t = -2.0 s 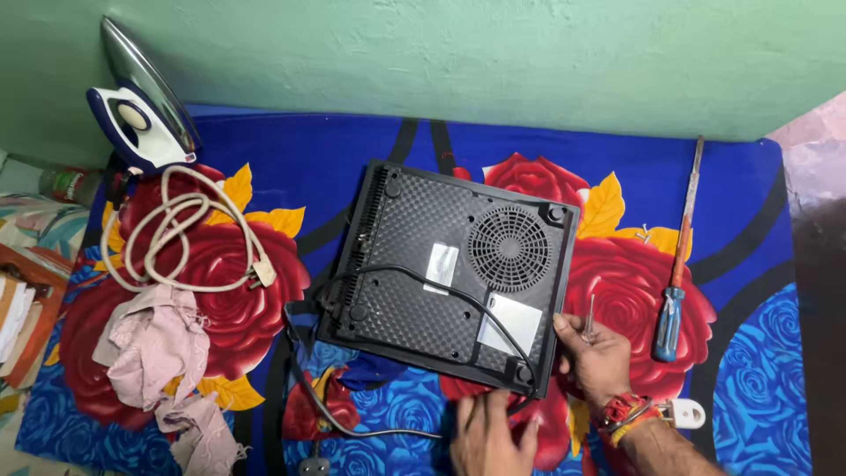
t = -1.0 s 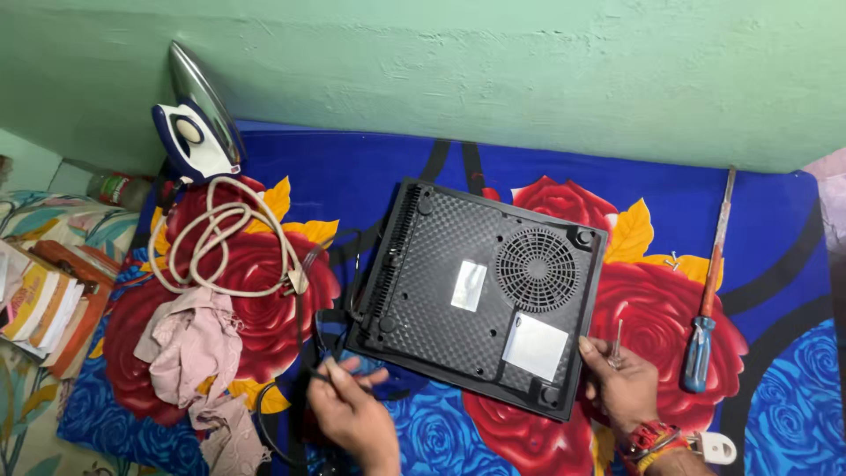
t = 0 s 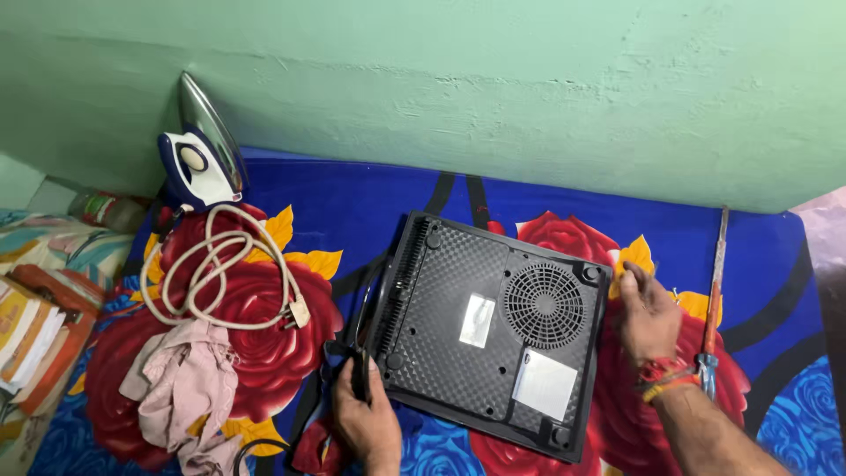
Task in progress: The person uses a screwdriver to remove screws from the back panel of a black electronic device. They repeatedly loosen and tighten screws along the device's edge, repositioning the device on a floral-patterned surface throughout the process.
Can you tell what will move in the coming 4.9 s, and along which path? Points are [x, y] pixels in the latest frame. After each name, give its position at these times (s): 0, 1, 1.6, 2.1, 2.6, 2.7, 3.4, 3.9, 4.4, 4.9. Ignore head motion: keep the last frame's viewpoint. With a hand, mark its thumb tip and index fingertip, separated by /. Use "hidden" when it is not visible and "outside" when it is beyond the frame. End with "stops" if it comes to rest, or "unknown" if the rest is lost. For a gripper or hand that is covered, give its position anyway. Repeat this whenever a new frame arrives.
black induction cooktop: [486, 336] [496, 351] [493, 345] [490, 347] [487, 348] [483, 354] [471, 347] [472, 354] [483, 354] [483, 358]
small clear-handled screwdriver: [644, 284] [653, 361] [651, 354] [642, 369] [665, 373] [682, 380] [672, 386] [656, 377] [624, 360] [613, 363]
black power cord with plug: [357, 364] [351, 330] [462, 393] [432, 387] [448, 377] [441, 385] [406, 369] [404, 370] [409, 376] [388, 361]
left hand: [371, 364]/[358, 360] [361, 321]/[358, 313] [462, 409]/[406, 378] [439, 392]/[402, 393] [451, 404]/[413, 396] [446, 406]/[402, 406] [418, 427]/[400, 405] [416, 413]/[395, 394] [418, 401]/[416, 402] [391, 393]/[400, 397]
right hand: [627, 276]/[627, 262] [636, 345]/[626, 338] [631, 340]/[630, 333] [597, 357]/[617, 334] [637, 350]/[633, 343] [658, 353]/[649, 349] [639, 373]/[624, 353] [625, 365]/[612, 354] [591, 353]/[603, 339] [592, 360]/[606, 345]

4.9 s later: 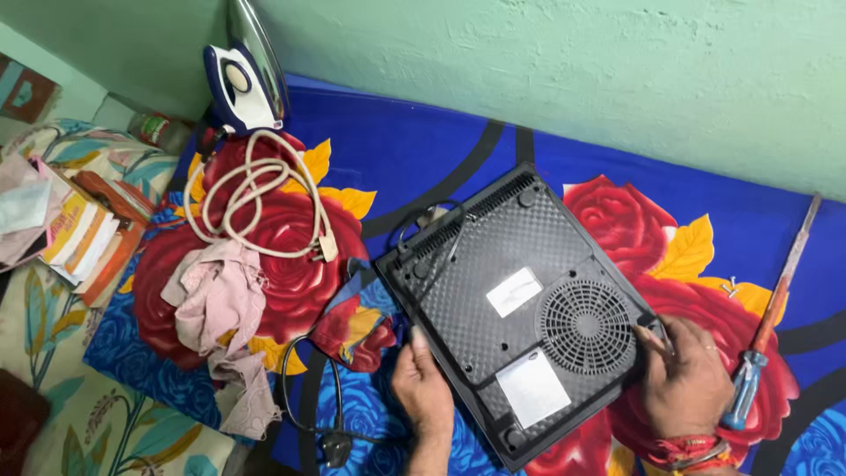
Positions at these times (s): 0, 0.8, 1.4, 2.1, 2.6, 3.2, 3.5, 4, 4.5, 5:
black induction cooktop: [520, 313] [500, 305] [502, 304] [487, 270] [487, 275] [528, 280] [528, 284] [497, 271] [463, 265] [468, 278]
small clear-handled screwdriver: [665, 341] [650, 362] [643, 331] [597, 284] [617, 319] [662, 264] [633, 291] [600, 259] [564, 210] [583, 190]
black power cord with plug: [420, 301] [414, 288] [433, 299] [465, 277] [498, 256] [499, 277] [495, 283] [458, 263] [428, 294] [444, 291]
left hand: [420, 333]/[428, 338] [413, 315]/[395, 310] [417, 338]/[391, 317] unknown
right hand: [641, 334]/[660, 321] [626, 358]/[649, 344] [625, 325]/[641, 308] [569, 278]/[584, 258] [587, 329]/[603, 303] [662, 274]/[669, 259] [648, 305]/[647, 295] [619, 275]/[615, 259] [587, 237]/[605, 218] [585, 203]/[601, 200]

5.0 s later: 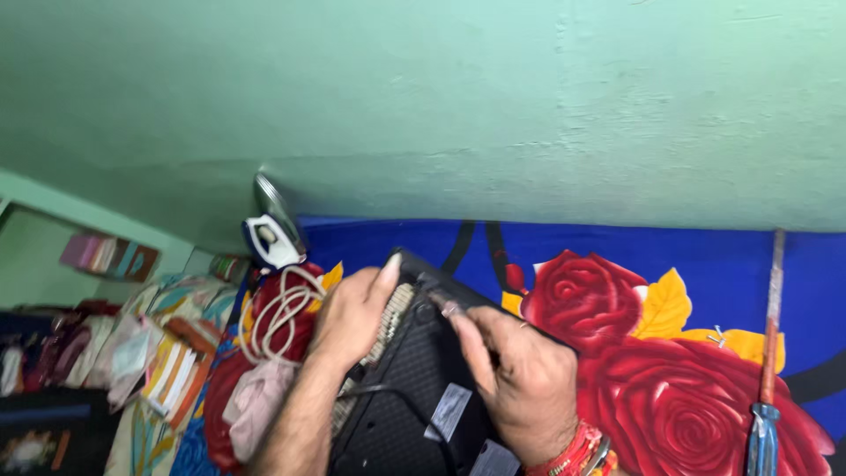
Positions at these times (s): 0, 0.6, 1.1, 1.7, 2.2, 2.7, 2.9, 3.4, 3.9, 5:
black induction cooktop: [423, 383] [415, 400] [449, 427] [485, 456] [508, 461] outside outside outside stops
small clear-handled screwdriver: [453, 312] [442, 339] [512, 345] [605, 347] [607, 370] [639, 397] [639, 400] [614, 368] [607, 363] [608, 360]
black power cord with plug: [403, 398] [403, 423] [447, 442] outside outside outside outside outside stops
left hand: [391, 265]/[386, 286] [388, 279]/[380, 310] [436, 286]/[405, 300] [529, 396]/[467, 290] [542, 402]/[482, 303] [572, 415]/[507, 318] [571, 419]/[507, 319] [565, 414]/[504, 321] [559, 412]/[499, 319] [556, 413]/[496, 315]
right hand: [458, 321]/[469, 317] [458, 351]/[471, 345] [530, 366]/[529, 337] [611, 355]/[605, 337] [605, 372]/[622, 355] [645, 411]/[654, 389] [651, 411]/[654, 387] [636, 376]/[623, 361] [631, 379]/[625, 357] [631, 366]/[624, 365]

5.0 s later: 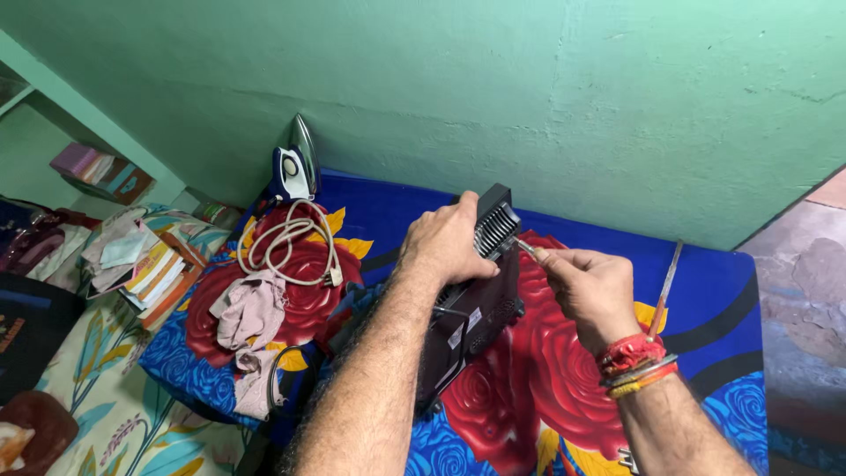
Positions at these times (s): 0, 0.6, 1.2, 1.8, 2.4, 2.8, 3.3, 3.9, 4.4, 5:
black induction cooktop: [467, 313] [467, 314] [468, 312] [469, 310] [470, 314] [473, 313] [473, 315] [477, 317] [473, 312] [451, 306]
small clear-handled screwdriver: [530, 251] [533, 251] [530, 247] [528, 245] [530, 253] [543, 262] [535, 252] [540, 256] [534, 246] [562, 287]
left hand: [491, 271]/[467, 207] [488, 272]/[465, 206] [489, 272]/[466, 210] [490, 271]/[466, 207] [492, 272]/[470, 210] [494, 272]/[472, 210] [494, 273]/[473, 212] [498, 275]/[477, 214] [494, 273]/[473, 211] [475, 266]/[437, 205]
right hand: [542, 253]/[539, 258] [541, 251]/[543, 246] [538, 246]/[542, 242] [537, 246]/[540, 242] [528, 260]/[538, 252] [545, 249]/[527, 272] [535, 260]/[545, 262] [551, 250]/[547, 270] [540, 258]/[542, 243] [560, 294]/[563, 284]

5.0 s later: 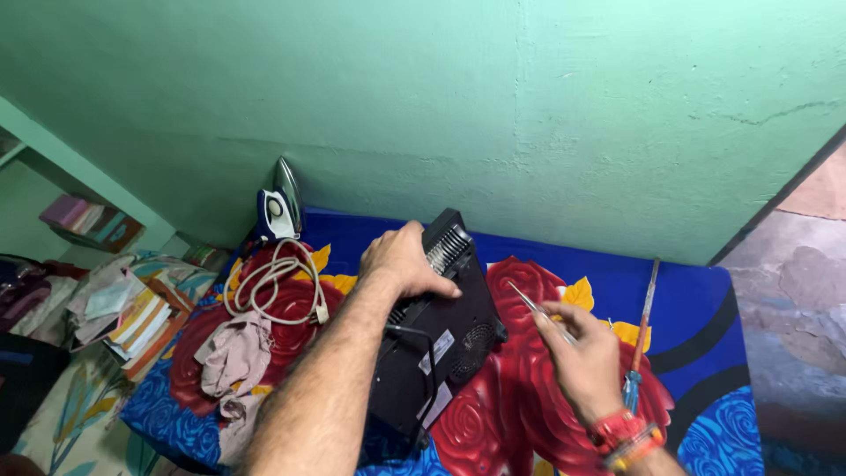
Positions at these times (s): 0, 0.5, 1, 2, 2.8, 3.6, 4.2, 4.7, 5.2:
black induction cooktop: [434, 337] [424, 331] [393, 336] [408, 334] [408, 323] [411, 315] [383, 299] [392, 261] [440, 257]
small clear-handled screwdriver: [542, 313] [526, 311] [389, 384] [367, 341] [351, 316] [366, 323] [415, 290] [458, 269] [488, 265]
black power cord with plug: [432, 370] [402, 398] hidden hidden hidden hidden [395, 372] [374, 367] [417, 370]
left hand: [454, 296]/[417, 238] [392, 300]/[368, 271] [358, 356]/[339, 325] [363, 357]/[344, 335] [368, 354]/[347, 335] [378, 349]/[355, 325] [383, 298]/[351, 275] [411, 273]/[368, 221] [444, 283]/[416, 222]
right hand: [540, 320]/[542, 310] [528, 324]/[536, 309] [386, 393]/[401, 377] [358, 355]/[372, 336] [360, 336]/[358, 314] [389, 346]/[377, 324] [423, 307]/[419, 287] [459, 277]/[454, 265] [503, 269]/[497, 265]

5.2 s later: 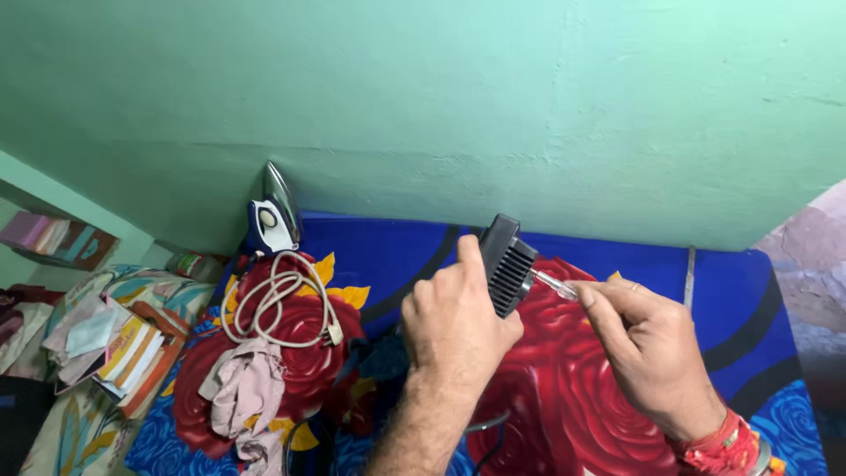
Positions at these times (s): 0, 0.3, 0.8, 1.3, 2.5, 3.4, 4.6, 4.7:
black induction cooktop: [500, 284] [528, 266] [528, 276] stops
small clear-handled screwdriver: [560, 288] [572, 284] [569, 291] [571, 296] [584, 306] [585, 302] [561, 295] [571, 303]
black power cord with plug: [496, 430] [503, 420] [503, 403] stops
left hand: [507, 314]/[466, 244] [525, 303]/[499, 253] [525, 319]/[501, 261] stops
right hand: [584, 294]/[570, 286] [590, 299]/[585, 288] [573, 307]/[576, 281] stops

